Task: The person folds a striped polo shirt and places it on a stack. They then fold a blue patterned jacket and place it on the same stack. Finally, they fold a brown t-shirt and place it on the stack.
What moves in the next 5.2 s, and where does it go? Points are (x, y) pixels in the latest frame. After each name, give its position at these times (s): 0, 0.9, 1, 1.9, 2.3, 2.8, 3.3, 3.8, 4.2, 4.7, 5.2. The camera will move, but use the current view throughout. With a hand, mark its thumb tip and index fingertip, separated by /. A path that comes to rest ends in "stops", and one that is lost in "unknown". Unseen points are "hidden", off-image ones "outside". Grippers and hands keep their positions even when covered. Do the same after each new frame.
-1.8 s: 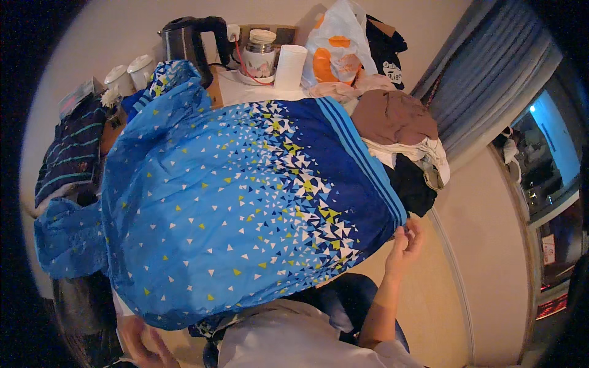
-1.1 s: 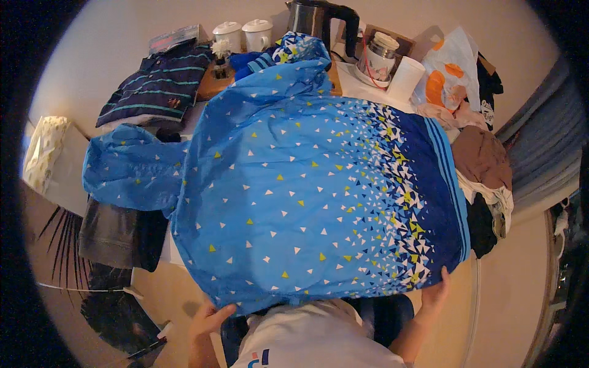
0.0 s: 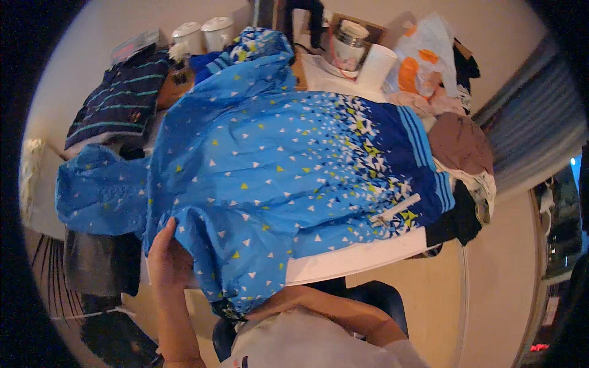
blue patterned hooded jacket: (271, 179) (276, 173) (283, 168) (316, 165) (292, 170) (267, 175) (265, 173) (263, 172) (265, 168) (252, 171) (258, 179)
left hand: (171, 220)/(183, 212) (175, 231)/(185, 223) (191, 248)/(191, 239) (205, 266)/(195, 248) (190, 233)/(182, 217) (176, 235)/(182, 209) (246, 253)/(255, 233) (248, 275)/(253, 264) (247, 273)/(254, 262) (227, 250)/(227, 235) (192, 230)/(180, 231)
right hand: (253, 315)/(241, 305) (386, 146)/(380, 152) (400, 161)/(387, 145) (413, 182)/(415, 156) (418, 188)/(423, 173) (430, 195)/(428, 170) (310, 200)/(311, 144) (355, 266)/(350, 245) (306, 243)/(312, 228) (324, 199)/(337, 175) (343, 164)/(354, 163)

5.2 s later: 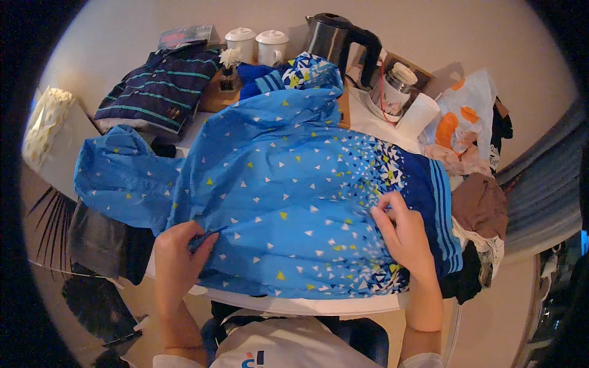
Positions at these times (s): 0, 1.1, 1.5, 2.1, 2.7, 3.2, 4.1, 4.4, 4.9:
blue patterned hooded jacket: (290, 207) (308, 203) (300, 205) (289, 221) (286, 221) (285, 221) (311, 226) (302, 226) (298, 231)
left hand: (213, 238)/(200, 236) (250, 270)/(257, 231) (262, 112)/(273, 82) (231, 175)/(241, 161) (234, 178)/(242, 169) (223, 179)/(229, 169) (206, 148)/(229, 142) (280, 216)/(298, 186) (294, 213)/(307, 178)
right hand: (373, 211)/(382, 211) (405, 205)/(414, 183) (363, 156)/(363, 136) (372, 182)/(376, 175) (375, 111)/(370, 99) (344, 269)/(346, 258) (426, 220)/(427, 201) (329, 314)/(338, 302) (315, 328)/(319, 303)

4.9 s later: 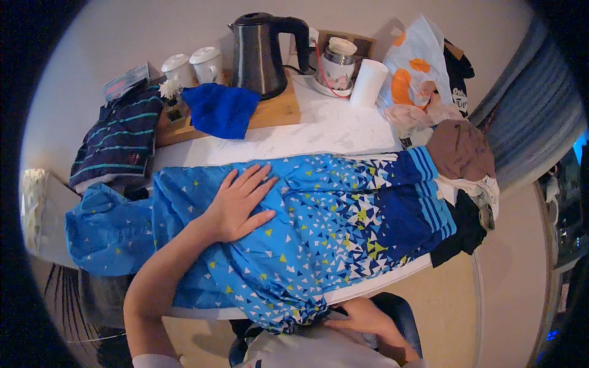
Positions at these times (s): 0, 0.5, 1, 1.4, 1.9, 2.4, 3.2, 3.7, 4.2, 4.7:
blue patterned hooded jacket: (281, 232) (270, 232) (261, 231) (270, 230) (319, 238) (314, 209) (328, 203) (314, 207) (309, 221) (304, 220)
left hand: (269, 217)/(272, 180) (190, 237)/(214, 216) (188, 237)/(192, 229) (190, 178)/(192, 177) (315, 216)/(315, 179) (287, 206)/(299, 177) (250, 204)/(258, 195) (292, 214)/(295, 182) (292, 248)/(309, 202) (284, 236)/(297, 187)
right hand: (328, 319)/(325, 294) (407, 307)/(385, 298) (462, 270)/(443, 250) (456, 192)/(425, 172) (407, 109)/(410, 99) (411, 142)/(423, 151) (431, 129)/(436, 120) (402, 155)/(406, 146) (353, 188)/(354, 158) (356, 179)/(366, 150)

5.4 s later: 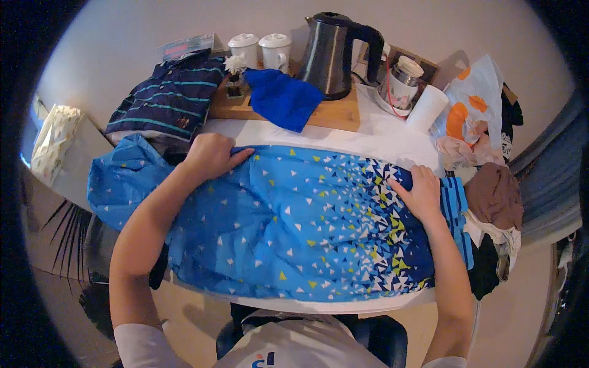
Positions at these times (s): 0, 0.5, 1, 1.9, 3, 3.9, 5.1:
blue patterned hooded jacket: (294, 221) (301, 219) (345, 225) (325, 221) (261, 218) (286, 236) (342, 213)
left hand: (247, 154)/(222, 155) (252, 192)/(241, 180) (251, 235)/(246, 209) (248, 250)/(246, 240) (204, 172)/(217, 151) (167, 124)/(189, 83) (273, 207)/(280, 169)
right hand: (390, 181)/(411, 174) (392, 186)/(406, 164) (459, 219)/(458, 217) (438, 241)/(446, 230) (305, 238)/(307, 223) (299, 237)/(313, 236) (297, 254)/(297, 201)

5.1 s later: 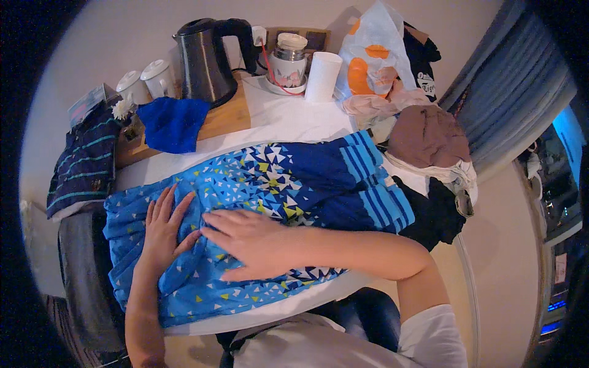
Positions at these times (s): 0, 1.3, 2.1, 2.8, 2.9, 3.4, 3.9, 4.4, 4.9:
blue patterned hooded jacket: (258, 216) (252, 216) (198, 258) (219, 250) (217, 252) (272, 244) (274, 241) (295, 227) (279, 203)
left hand: (196, 235)/(187, 195) (400, 225)/(402, 197) (206, 347)/(188, 319) (224, 244)/(233, 208) (224, 246)/(232, 208) (235, 253)/(253, 225) (215, 352)/(244, 311) (217, 228)/(228, 220) (212, 164)/(214, 168)
right hand: (226, 273)/(206, 224) (365, 134)/(357, 96) (205, 193)/(215, 167) (277, 297)/(258, 281) (279, 295)/(260, 280) (345, 251)/(321, 232) (336, 307)/(319, 304) (365, 218)/(358, 203) (316, 128)/(318, 140)

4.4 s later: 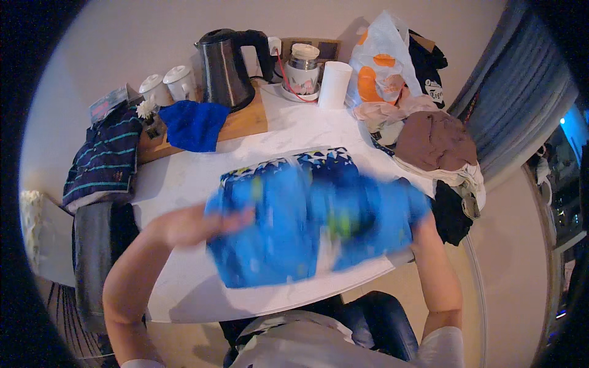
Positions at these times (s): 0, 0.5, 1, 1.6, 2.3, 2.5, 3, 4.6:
blue patterned hooded jacket: (308, 221) (292, 197) (289, 202) (282, 192) (278, 208) (277, 208) (269, 214) (84, 146)
left hand: (238, 218)/(247, 212) (233, 163)/(234, 168) (223, 155)/(217, 143) (304, 213)/(303, 173) (267, 176)/(254, 158) (247, 175)/(216, 163) (251, 191)/(230, 176) (58, 158)/(52, 146)
right hand: (373, 216)/(367, 202) (329, 133)/(331, 144) (331, 147)/(335, 154) (338, 134)/(342, 127) (322, 157)/(327, 151) (321, 157)/(336, 157) (318, 162)/(331, 167) (103, 133)/(115, 113)

